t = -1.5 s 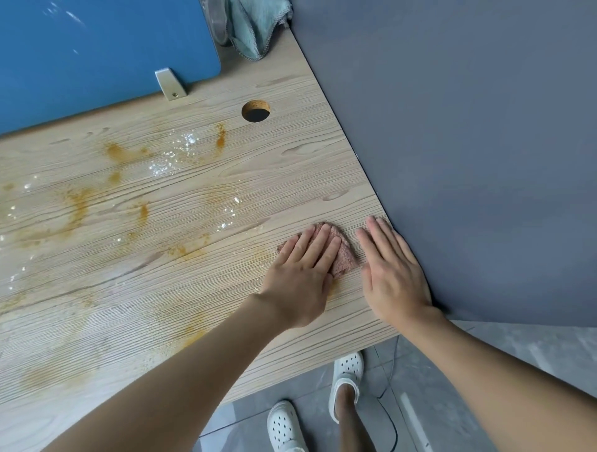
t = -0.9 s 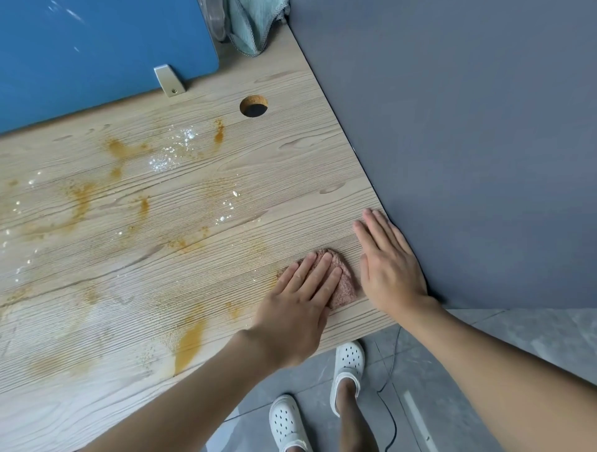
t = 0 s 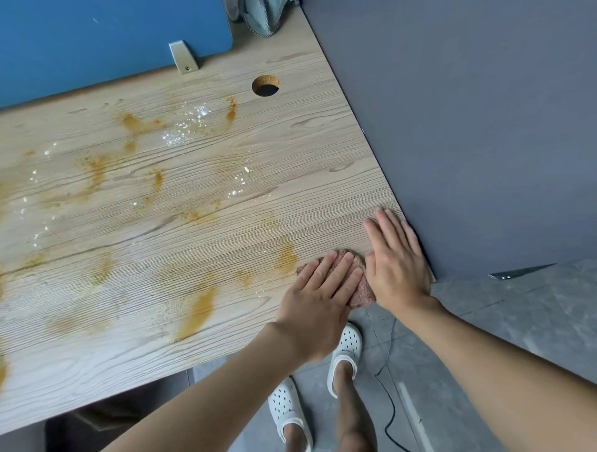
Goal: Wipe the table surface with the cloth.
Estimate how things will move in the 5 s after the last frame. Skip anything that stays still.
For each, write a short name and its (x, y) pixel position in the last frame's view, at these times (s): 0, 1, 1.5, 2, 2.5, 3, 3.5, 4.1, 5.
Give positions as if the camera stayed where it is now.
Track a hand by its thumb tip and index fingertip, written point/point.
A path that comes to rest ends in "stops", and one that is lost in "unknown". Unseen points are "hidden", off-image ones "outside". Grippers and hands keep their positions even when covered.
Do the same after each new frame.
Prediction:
small pink cloth: (341, 280) (321, 285) (305, 281) (288, 273) (288, 264) (293, 249) (293, 240) (266, 246) (268, 234)
left hand: (350, 299)/(356, 260) (325, 310)/(323, 272) (308, 307)/(304, 270) (291, 297)/(286, 261) (294, 286)/(286, 252) (302, 269)/(293, 232) (300, 258)/(294, 220) (279, 270)/(279, 231) (279, 255)/(269, 221)
right hand: (377, 248)/(372, 220) (349, 248)/(361, 222) (349, 249)/(362, 223) (349, 248)/(362, 222) (349, 249)/(362, 223) (348, 248)/(362, 223) (350, 250)/(363, 225) (336, 231)/(347, 216) (318, 273)/(320, 200)

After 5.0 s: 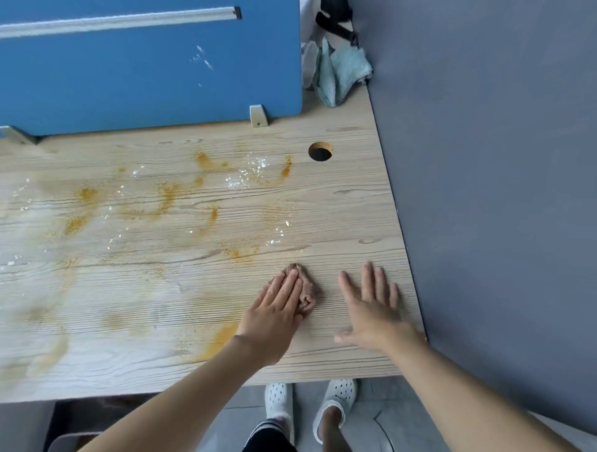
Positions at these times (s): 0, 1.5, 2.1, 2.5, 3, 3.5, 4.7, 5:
small pink cloth: (294, 289) (304, 249) (291, 248) (297, 236) (288, 234) (294, 225) (294, 200) (300, 191)
left hand: (299, 311)/(297, 276) (311, 268)/(308, 234) (294, 266)/(293, 237) (300, 256)/(298, 227) (291, 254)/(291, 223) (297, 245)/(294, 215) (299, 217)/(295, 191) (306, 208)/(299, 180)
right hand: (329, 333)/(345, 266) (338, 308)/(340, 241) (342, 307)/(340, 242) (336, 304)/(339, 242) (335, 294)/(336, 227) (334, 294)/(335, 229) (324, 244)/(330, 187) (326, 245)/(330, 188)

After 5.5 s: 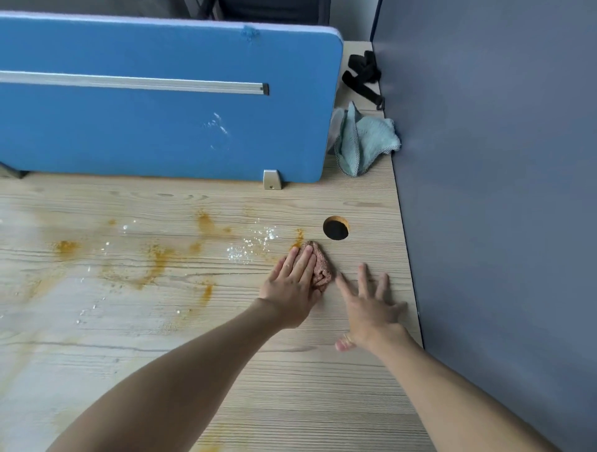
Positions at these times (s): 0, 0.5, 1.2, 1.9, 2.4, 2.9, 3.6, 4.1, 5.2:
small pink cloth: (312, 267) (310, 262) (323, 244) (316, 219) (301, 218) (288, 215) (289, 223) (292, 234) (278, 248)
left hand: (319, 287)/(311, 252) (318, 282)/(310, 249) (328, 261)/(323, 230) (325, 230)/(314, 205) (308, 230)/(298, 205) (297, 224)/(281, 202) (295, 234)/(283, 209) (298, 248)/(287, 221) (285, 264)/(274, 235)
right hand: (334, 346)/(338, 271) (341, 335)/(337, 271) (341, 335)/(337, 269) (342, 335)/(336, 268) (343, 334)/(336, 266) (342, 335)/(335, 267) (341, 336)/(335, 265) (341, 336)/(335, 265) (320, 333)/(323, 262)

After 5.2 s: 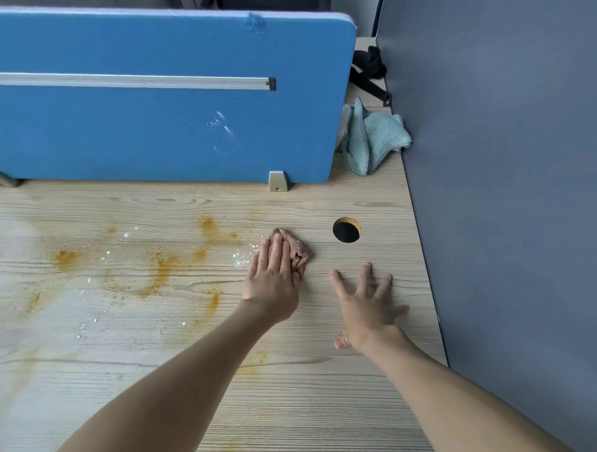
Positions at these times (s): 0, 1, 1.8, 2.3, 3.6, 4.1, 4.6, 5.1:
small pink cloth: (286, 253) (283, 271) (270, 278) (276, 275) (272, 308) (273, 348) (265, 365) (254, 364)
left hand: (294, 269)/(282, 239) (304, 286)/(283, 257) (260, 286)/(264, 259) (289, 289)/(273, 259) (259, 334)/(270, 287) (265, 380)/(272, 326) (251, 396)/(265, 341) (247, 400)/(252, 341)
right hand: (334, 342)/(334, 267) (333, 341)/(333, 266) (334, 343)/(332, 266) (333, 341)/(333, 265) (325, 367)/(322, 296) (314, 413)/(308, 331) stops

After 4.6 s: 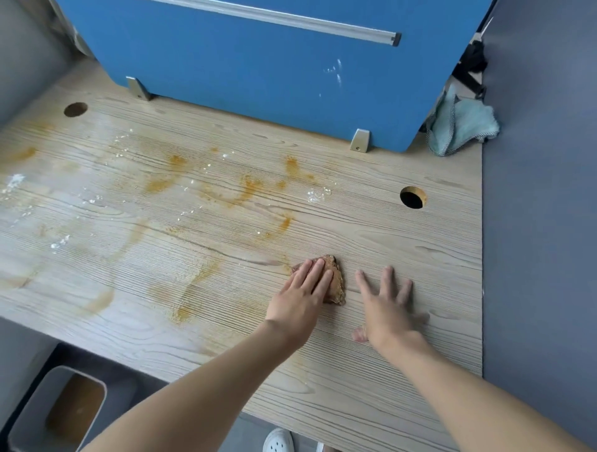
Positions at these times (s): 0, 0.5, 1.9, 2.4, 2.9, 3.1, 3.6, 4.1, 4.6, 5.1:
small pink cloth: (321, 279) (313, 275) (296, 326) (300, 356) (294, 376) (292, 388) (274, 393) (271, 384) (270, 379) (240, 352)
left hand: (303, 300)/(327, 259) (301, 301)/(316, 255) (281, 354)/(297, 305) (295, 388)/(303, 335) (280, 406)/(294, 351) (285, 423)/(295, 366) (261, 429)/(276, 372) (284, 413)/(281, 386) (273, 400)/(272, 388) (236, 360)/(244, 343)
right hand: (352, 333)/(359, 267) (353, 333)/(358, 267) (343, 379)/(344, 317) (336, 411)/(339, 334) (334, 410)/(339, 334) (335, 410)/(339, 334) (335, 409)/(339, 333) (300, 414)/(299, 329) stops

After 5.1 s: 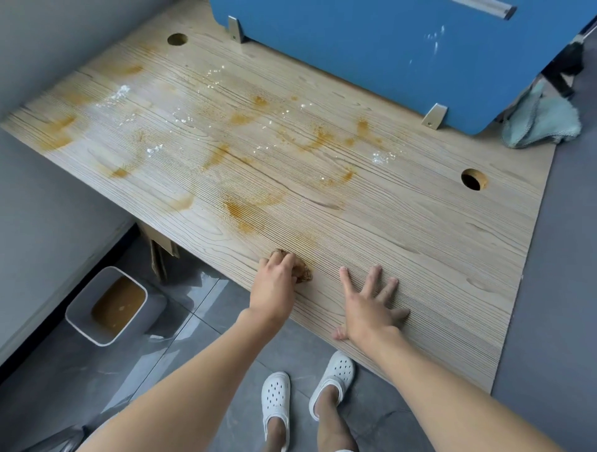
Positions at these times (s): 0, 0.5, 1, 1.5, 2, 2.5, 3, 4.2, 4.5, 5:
small pink cloth: (292, 269) (305, 271) (309, 252) (316, 255) (318, 234) (328, 237) (329, 224) (344, 215) (348, 210) (351, 212)
left hand: (288, 275)/(297, 263) (299, 276)/(308, 273) (298, 256)/(311, 250) (309, 258)/(319, 251) (311, 231)/(321, 224) (322, 241)/(328, 238) (322, 225)/(330, 218) (339, 220)/(343, 217) (343, 212)/(345, 208) (347, 211)/(354, 207)
right hand: (332, 331)/(344, 263) (333, 328)/(344, 262) (342, 315)/(352, 244) (340, 313)/(351, 245) (347, 290)/(369, 228) (349, 285)/(368, 226) (357, 276)/(375, 213) (362, 266)/(381, 206) stops

